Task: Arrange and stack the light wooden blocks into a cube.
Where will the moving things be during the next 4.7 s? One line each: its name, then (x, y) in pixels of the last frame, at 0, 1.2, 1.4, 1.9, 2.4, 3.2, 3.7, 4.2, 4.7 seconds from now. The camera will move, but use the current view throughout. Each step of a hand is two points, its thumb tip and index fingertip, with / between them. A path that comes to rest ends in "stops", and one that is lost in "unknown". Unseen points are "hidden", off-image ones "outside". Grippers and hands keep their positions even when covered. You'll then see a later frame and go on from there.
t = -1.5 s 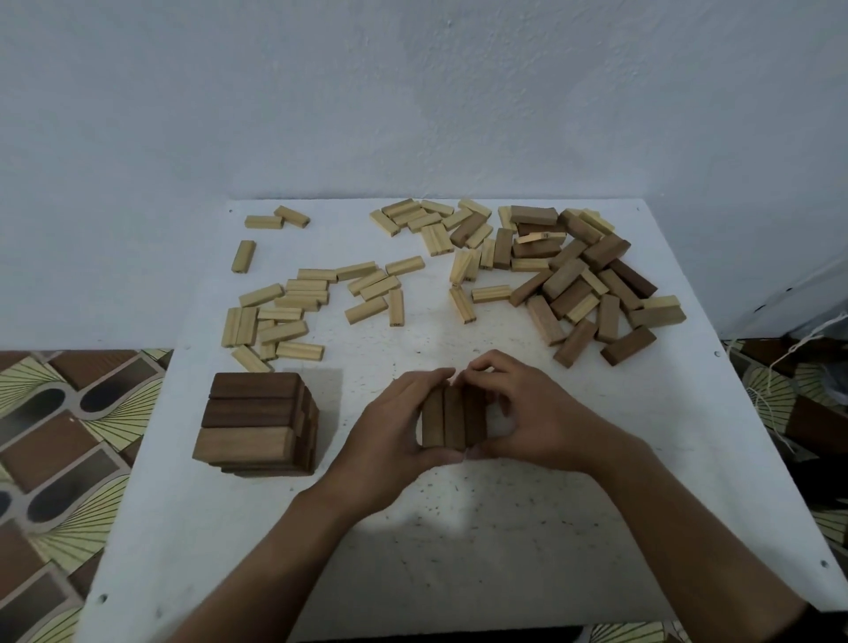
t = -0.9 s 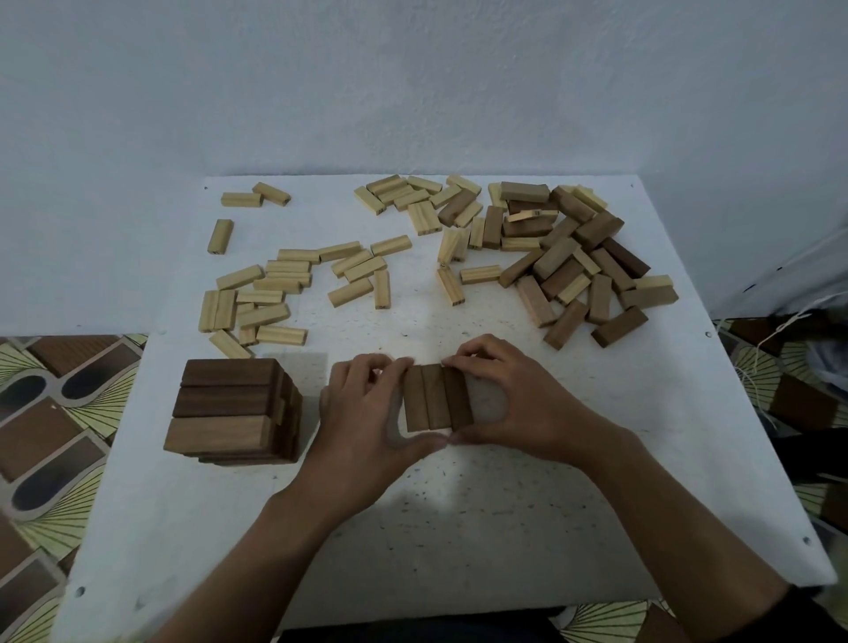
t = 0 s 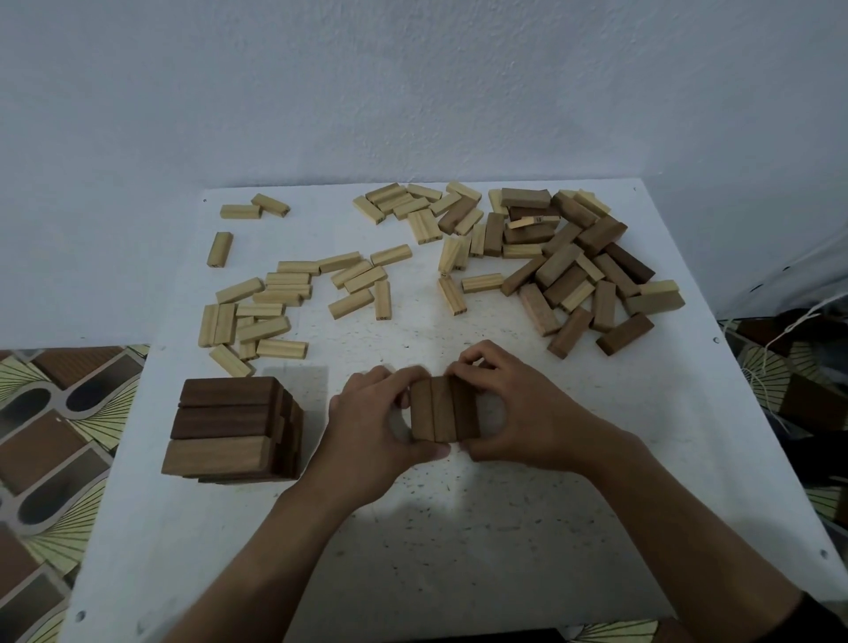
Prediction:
row of three dark wooden blocks: (444, 408) (447, 415) (454, 423) (454, 428) (462, 413) (236, 387) (211, 416) stops
left hand: (452, 450)/(435, 384) (454, 458)/(440, 389) (462, 471)/(446, 398) (469, 477)/(445, 389) (473, 462)/(459, 382) (220, 469)/(239, 344) (195, 491)/(212, 371) (195, 488)/(216, 374) (198, 487)/(219, 369)
right hand: (454, 442)/(440, 364) (452, 453)/(442, 374) (462, 459)/(448, 382) (459, 469)/(445, 391) (476, 456)/(460, 369) (233, 455)/(239, 330) (190, 493)/(203, 365) (184, 496)/(210, 362) (177, 498)/(224, 369)

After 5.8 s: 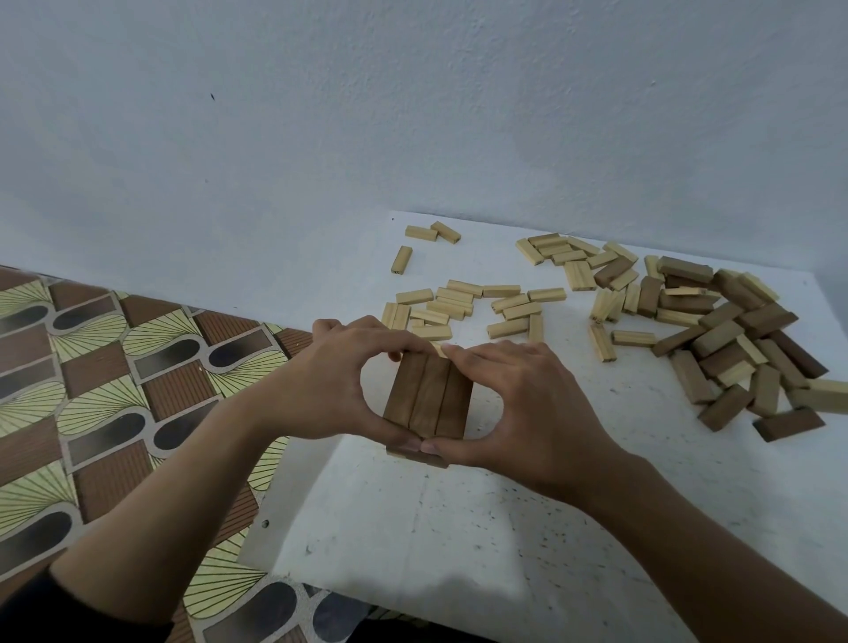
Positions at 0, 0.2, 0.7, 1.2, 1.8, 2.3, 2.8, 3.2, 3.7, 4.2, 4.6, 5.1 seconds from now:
left hand: (423, 443)/(441, 343) (428, 451)/(445, 340) (393, 335)/(413, 333) (349, 374)/(397, 348) (362, 412)/(395, 366) (361, 412)/(394, 370) (399, 422)/(396, 363) (425, 459)/(399, 335) (440, 448)/(410, 303) (442, 443)/(414, 306) (431, 440)/(409, 335) (424, 426)/(414, 348)
right hand: (418, 442)/(439, 347) (421, 453)/(438, 344) (479, 380)/(477, 327) (481, 403)/(469, 355) (457, 422)/(481, 353) (444, 427)/(480, 361) (450, 422)/(484, 354) (490, 337)/(440, 345) (466, 345)/(427, 351) (464, 353)/(432, 349) (462, 357)/(434, 352) (459, 358)/(433, 359)

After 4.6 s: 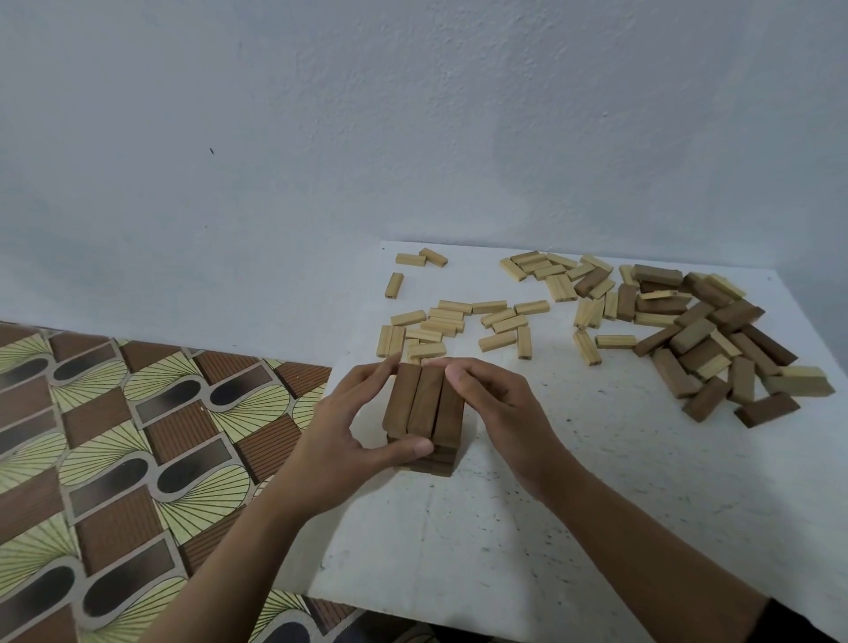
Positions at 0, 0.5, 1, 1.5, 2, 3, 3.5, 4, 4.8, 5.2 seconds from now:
left hand: (431, 443)/(404, 351) (424, 431)/(409, 360) (428, 440)/(406, 359) (411, 430)/(405, 367) (411, 435)/(398, 365) (367, 400)/(392, 361) (374, 414)/(396, 367) (369, 416)/(395, 366) (410, 444)/(394, 348) (422, 452)/(429, 362)
right hand: (455, 367)/(429, 364) (452, 368)/(428, 371) (453, 369)/(428, 371) (453, 370)/(428, 373) (471, 363)/(439, 353) (483, 404)/(465, 366) (459, 429)/(470, 372) (447, 424)/(469, 364) (451, 422)/(470, 352) (435, 460)/(450, 366)

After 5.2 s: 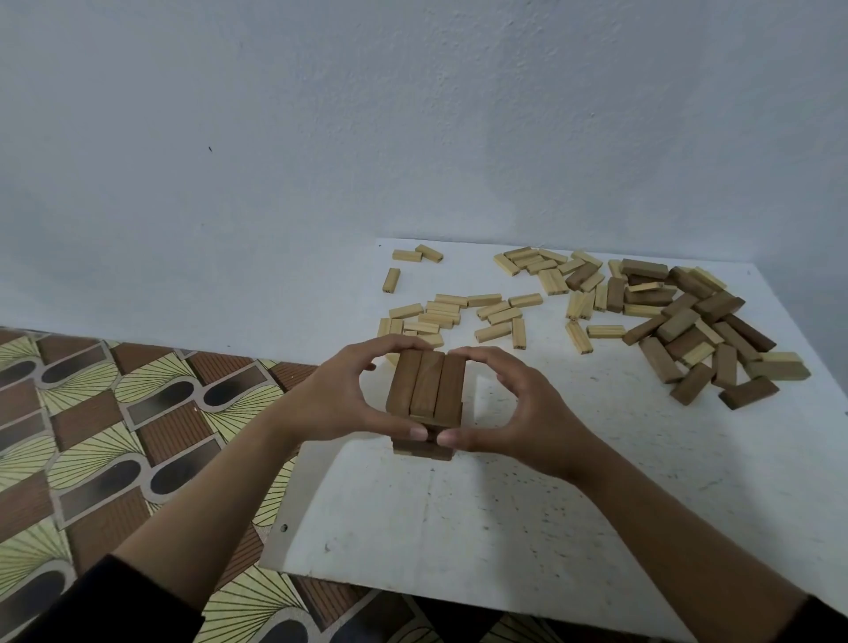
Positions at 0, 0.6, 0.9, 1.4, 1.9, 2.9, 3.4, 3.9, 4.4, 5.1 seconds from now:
brown wooden block: (660, 359) (660, 359) (660, 359) (660, 359) (660, 359) (660, 359) (660, 359) (660, 359) (665, 354) (671, 346)
left hand: (425, 430)/(429, 347) (425, 424)/(428, 358) (429, 423)/(430, 352) (430, 429)/(427, 355) (430, 426)/(423, 357) (424, 416)/(427, 349) (426, 417)/(429, 350) (428, 340)/(433, 326) (591, 304)/(594, 295) (659, 398)/(670, 358)
right hand: (438, 436)/(450, 350) (438, 426)/(447, 357) (438, 424)/(445, 355) (477, 411)/(475, 357) (461, 413)/(463, 362) (444, 422)/(452, 347) (445, 419)/(449, 351) (481, 352)/(473, 338) (604, 332)/(597, 322) (684, 406)/(672, 379)

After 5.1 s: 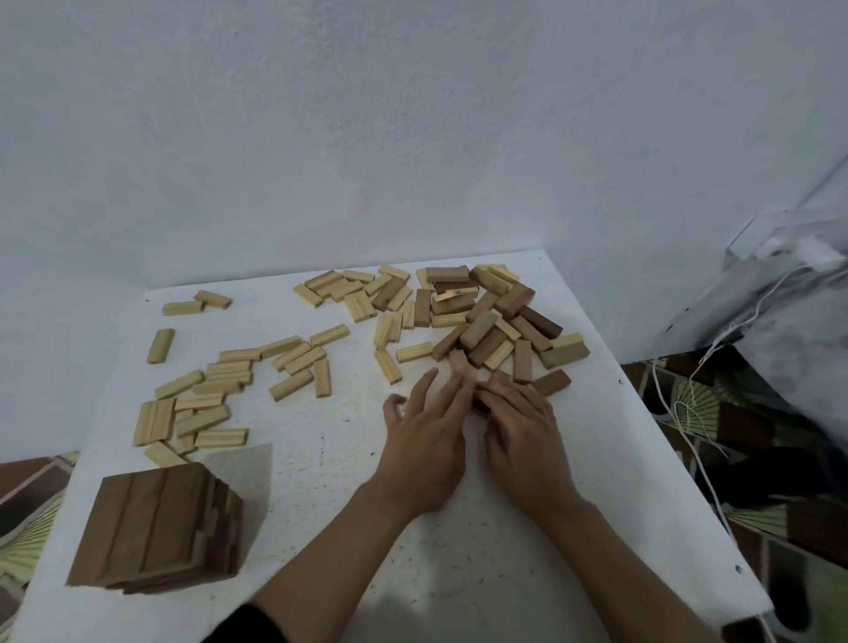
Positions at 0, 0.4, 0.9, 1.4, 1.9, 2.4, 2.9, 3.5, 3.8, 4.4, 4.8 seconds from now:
brown wooden block: (461, 365) (408, 436) (374, 455) (362, 449) (361, 453) (361, 457) (361, 467) (357, 480) (359, 483) (369, 499) (376, 498)
dark brown wooden block: (496, 383) (428, 431) (392, 456) (380, 449) (379, 451) (378, 452) (379, 464) (374, 471) stops
dark brown wooden block: (449, 341) (449, 341) (449, 341) (443, 352) (412, 444) (401, 453) (399, 456) (394, 463) (392, 457) (366, 456) (369, 454)
left hand: (458, 423)/(469, 373) (417, 481)/(421, 442) (379, 497)/(391, 447) (370, 486)/(382, 441) (370, 489)/(380, 450) (380, 490)/(376, 455) (382, 496)/(371, 430) (392, 510)/(356, 428) (392, 525)/(358, 436) (357, 505)/(334, 439) (368, 512)/(333, 450)
right hand: (487, 419)/(478, 390) (440, 454)/(426, 436) (439, 382)/(430, 352) (436, 369)/(441, 366) (411, 452)/(415, 427) (392, 483)/(396, 416) (385, 491)/(372, 433) (380, 506)/(359, 440) (387, 510)/(358, 427) (367, 518)/(344, 414) (394, 494)/(409, 422)

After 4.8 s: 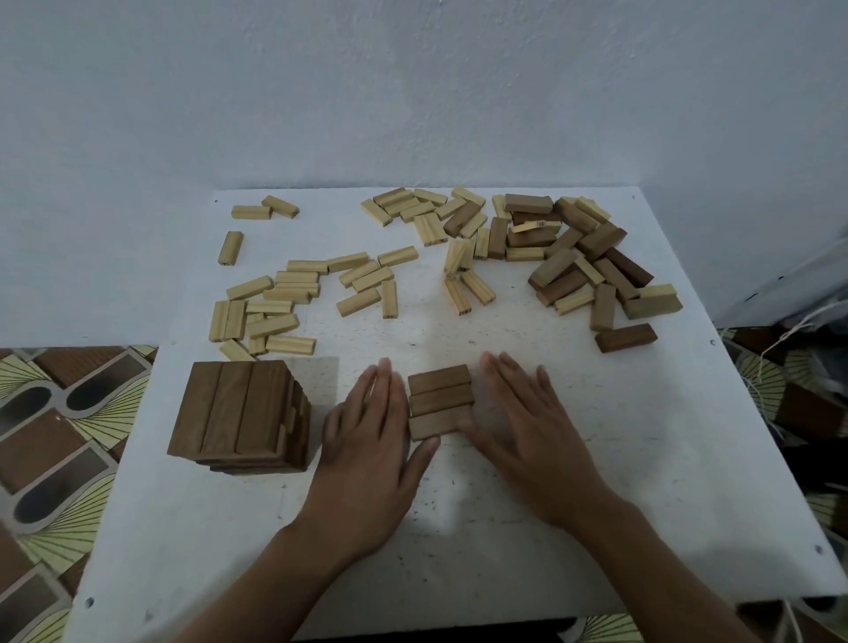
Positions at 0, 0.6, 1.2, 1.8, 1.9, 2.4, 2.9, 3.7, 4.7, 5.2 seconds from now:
brown wooden block: (441, 423) (442, 402) (442, 395) (440, 395) (440, 394) (440, 395) (440, 394) (440, 394) (441, 396) (446, 399)
dark brown wooden block: (441, 400) (439, 382) (439, 375) (438, 375) (437, 374) (438, 375) (437, 374) (437, 374) (440, 376) (443, 378)
dark brown wooden block: (439, 379) (437, 364) (437, 357) (436, 356) (435, 356) (436, 356) (435, 355) (436, 355) stops
left hand: (434, 434)/(400, 371) (430, 410)/(399, 355) (428, 403)/(398, 347) (428, 402)/(399, 347) (431, 402)/(400, 345) (432, 408)/(402, 351) (415, 406)/(396, 355) (428, 415)/(398, 339) (436, 406)/(420, 345) (448, 408)/(420, 347)
right hand: (464, 421)/(481, 354) (456, 409)/(470, 349) (457, 401)/(471, 346) (462, 400)/(471, 345) (460, 402)/(471, 343) (459, 404)/(476, 338) (463, 407)/(478, 357) (461, 405)/(486, 329) (456, 406)/(451, 336) (465, 410)/(454, 339)

